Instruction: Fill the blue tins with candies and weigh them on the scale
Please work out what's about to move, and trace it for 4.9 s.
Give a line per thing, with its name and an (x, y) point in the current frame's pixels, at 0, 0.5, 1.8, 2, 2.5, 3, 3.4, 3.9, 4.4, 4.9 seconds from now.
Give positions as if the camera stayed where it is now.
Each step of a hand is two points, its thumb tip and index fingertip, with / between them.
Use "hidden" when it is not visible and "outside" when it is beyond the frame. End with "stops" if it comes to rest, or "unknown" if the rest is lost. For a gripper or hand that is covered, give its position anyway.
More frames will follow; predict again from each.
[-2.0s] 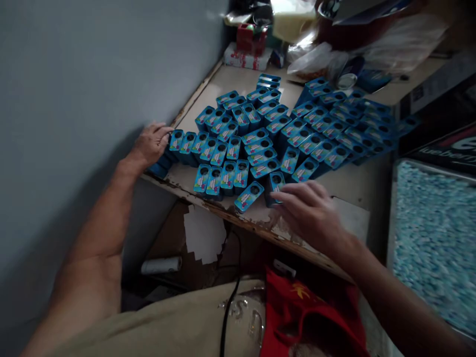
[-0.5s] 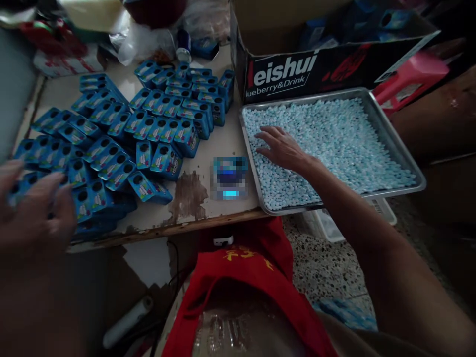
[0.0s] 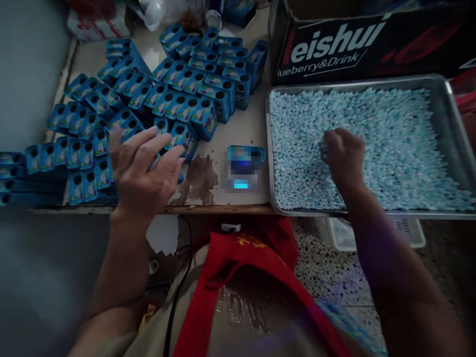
blue candy tin: (245, 157) (249, 156) (242, 155) (241, 156) (241, 156) (241, 156) (247, 155) (285, 141) (285, 141) (280, 139)
left hand: (183, 166)/(187, 153) (250, 165)/(241, 144) (243, 165)/(230, 142) (232, 164)/(221, 140) (210, 164)/(203, 151) (226, 171)/(213, 144) (245, 166)/(240, 147) (275, 144)/(287, 134) (279, 140)/(299, 143) (269, 143)/(277, 131)
right hand: (323, 135)/(327, 151) (344, 117)/(318, 142) (319, 143)/(323, 145) (319, 146)/(322, 149) (310, 139)/(316, 143) (290, 136)/(291, 139) (295, 147)/(305, 135) unknown

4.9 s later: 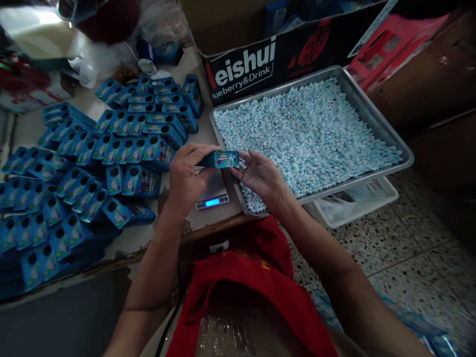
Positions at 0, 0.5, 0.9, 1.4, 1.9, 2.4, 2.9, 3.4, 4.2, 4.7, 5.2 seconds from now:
blue candy tin: (222, 160) (202, 180) (203, 180) (203, 180) (203, 180) (202, 180) (184, 190) outside outside hidden hidden
blue candy tin: (122, 213) (122, 213) (122, 213) (122, 213) (122, 213) (122, 213) (122, 213) (122, 213) (122, 235) (197, 184) (197, 183)
left hand: (218, 164)/(221, 152) (205, 189)/(188, 169) (174, 198)/(161, 188) (166, 199)/(150, 188) (204, 192)/(178, 169) (211, 192)/(189, 169) (187, 196)/(179, 187) outside outside unknown
right hand: (244, 150)/(244, 148) (254, 146)/(256, 146) (262, 157)/(268, 152) (240, 144)/(256, 154) (248, 148)/(250, 147) (198, 172)/(205, 174) unknown

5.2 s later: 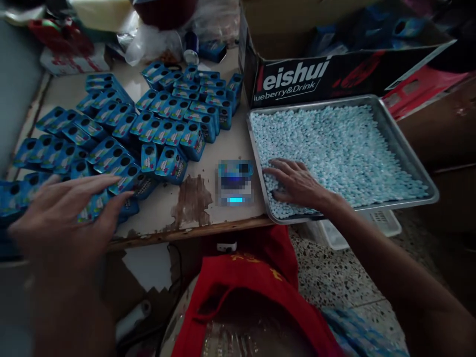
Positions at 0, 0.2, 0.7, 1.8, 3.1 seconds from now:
blue candy tin: (237, 172) (237, 172) (237, 172) (272, 158) (237, 175)
right hand: (276, 190)/(266, 174) (277, 179)/(273, 176) (320, 140)/(320, 146) (336, 105)/(314, 129) (278, 156)/(280, 161)

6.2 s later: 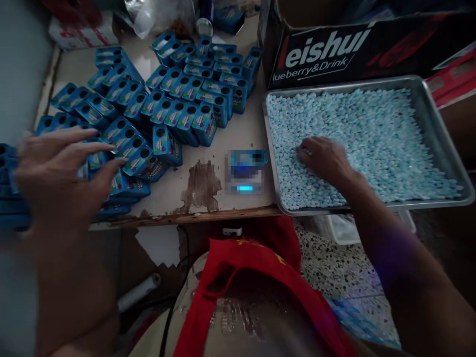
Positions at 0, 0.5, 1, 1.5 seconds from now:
right hand: (295, 149)/(303, 156) (342, 117)/(328, 133) (318, 126)/(313, 135) (298, 138)/(299, 132)

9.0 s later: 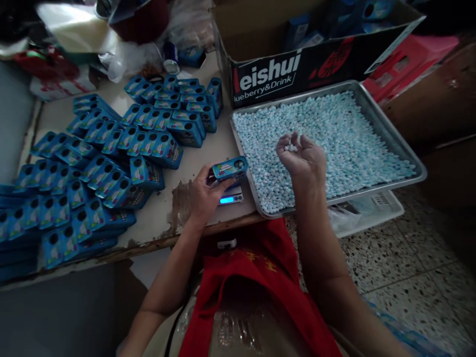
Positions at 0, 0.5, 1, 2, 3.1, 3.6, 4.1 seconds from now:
blue candy tin: (230, 171) (226, 180) (228, 181) (229, 178) (8, 162) outside hidden
blue candy tin: (144, 173) (144, 173) (144, 173) (144, 173) (144, 173) (144, 173) (170, 186)
left hand: (234, 177)/(223, 167) (218, 191)/(203, 169) (198, 196)/(180, 175) (230, 186)/(224, 170) (32, 166)/outside (12, 184)/outside unknown
right hand: (295, 131)/(296, 134) (260, 161)/(265, 158) (254, 159)/(262, 162) (254, 167)/(252, 155) unknown

